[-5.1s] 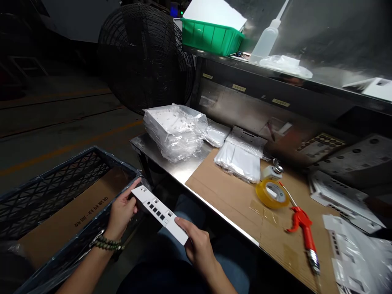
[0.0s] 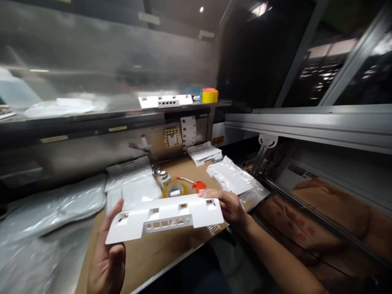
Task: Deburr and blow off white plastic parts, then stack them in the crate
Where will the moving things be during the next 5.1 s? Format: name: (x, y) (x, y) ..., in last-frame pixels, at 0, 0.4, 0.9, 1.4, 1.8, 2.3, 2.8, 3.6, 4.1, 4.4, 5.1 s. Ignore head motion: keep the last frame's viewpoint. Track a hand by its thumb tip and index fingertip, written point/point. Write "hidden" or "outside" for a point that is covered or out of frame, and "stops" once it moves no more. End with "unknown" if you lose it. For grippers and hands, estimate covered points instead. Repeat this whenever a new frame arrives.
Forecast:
white plastic router casing: (164, 217) (93, 288) (117, 285) (132, 267) (132, 266) (131, 269) (121, 260) outside (79, 271) (82, 272) (97, 265)
small white sponge: (175, 193) (175, 193) (175, 193) (175, 193) (175, 193) (175, 193) (175, 193) (166, 172) (158, 177) (101, 279) (166, 219)
left hand: (118, 240)/(115, 211) outside outside outside outside outside outside/(62, 290) outside outside outside outside/(45, 291)
right hand: (212, 205)/(204, 198) (164, 244)/(158, 231) (171, 246)/(168, 229) (177, 241)/(176, 224) (179, 244)/(177, 228) (183, 248)/(177, 237) (186, 225)/(183, 211) (167, 173)/(168, 171) (154, 180)/(157, 177) (107, 284)/(100, 276) (163, 221)/(165, 217)

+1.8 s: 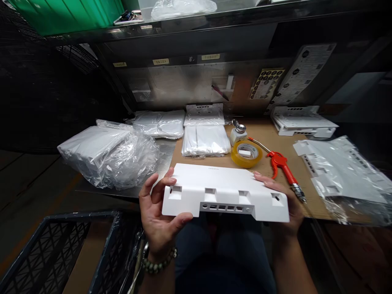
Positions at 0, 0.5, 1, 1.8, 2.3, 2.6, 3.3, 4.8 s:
white plastic router casing: (224, 191) (222, 193) (204, 179) (170, 177) (179, 169) (183, 171) (192, 173) (221, 192)
small white sponge: (245, 153) (245, 153) (245, 153) (245, 124) (241, 126) (199, 184) (261, 171) (275, 183)
left hand: (189, 211)/(156, 176) (164, 190)/(152, 176) (167, 202)/(169, 174) (150, 193)/(139, 174) (151, 185)/(147, 166) (167, 190)/(156, 169) (136, 186)/(163, 168) (181, 207)/(189, 201)
right hand: (265, 201)/(267, 186) (273, 208)/(271, 195) (265, 187)/(267, 172) (248, 126)/(247, 124) (238, 127)/(240, 125) (204, 190)/(201, 182) (257, 171)/(262, 168) (282, 177)/(270, 182)

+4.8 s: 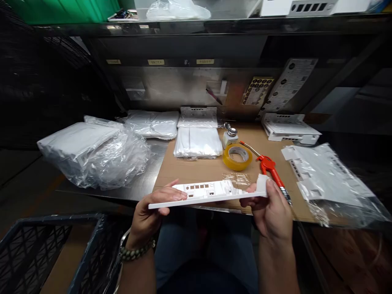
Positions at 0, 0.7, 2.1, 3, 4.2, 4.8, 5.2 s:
white plastic router casing: (208, 194) (196, 183) (188, 186) (200, 177) (170, 182) (177, 191) (187, 201)
small white sponge: (262, 185) (229, 182) (272, 162) (250, 180) (234, 184) (248, 164) (237, 156)
left hand: (166, 208)/(175, 202) (189, 201)/(190, 195) (173, 195)/(170, 189) (167, 163)/(184, 152) (127, 178)/(153, 169) (138, 184)/(151, 172) (148, 188)/(155, 167)
right hand: (267, 179)/(257, 185) (229, 184)/(231, 178) (279, 155)/(269, 157) (255, 177)/(255, 173) (240, 186)/(237, 182) (251, 167)/(248, 166) (238, 157)/(234, 156)

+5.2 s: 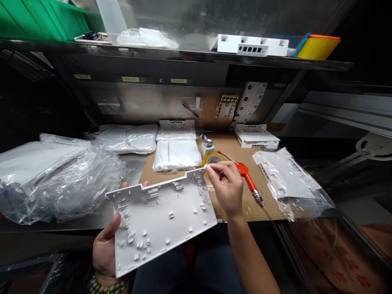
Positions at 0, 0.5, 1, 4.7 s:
white plastic router casing: (164, 219) (174, 207) (177, 208) (168, 236)
small white sponge: (206, 167) (184, 174) (177, 167) (220, 163)
left hand: (118, 212)/(127, 186) (162, 195)/(151, 175) (177, 189)/(166, 168) (137, 232)/(133, 232)
right hand: (210, 167)/(207, 167) (188, 177)/(185, 175) (180, 169)/(178, 167) (228, 207)/(213, 195)

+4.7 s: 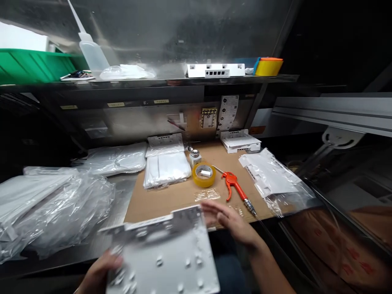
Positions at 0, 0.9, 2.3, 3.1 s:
white plastic router casing: (162, 255) (229, 205) (194, 185) (224, 182)
left hand: (129, 256)/(125, 257) (168, 175)/(168, 171) (170, 173)/(165, 170) (169, 169)/(184, 154)
right hand: (215, 213)/(203, 204) (255, 204)/(246, 201) (204, 193)/(204, 181) (251, 190)/(242, 185)

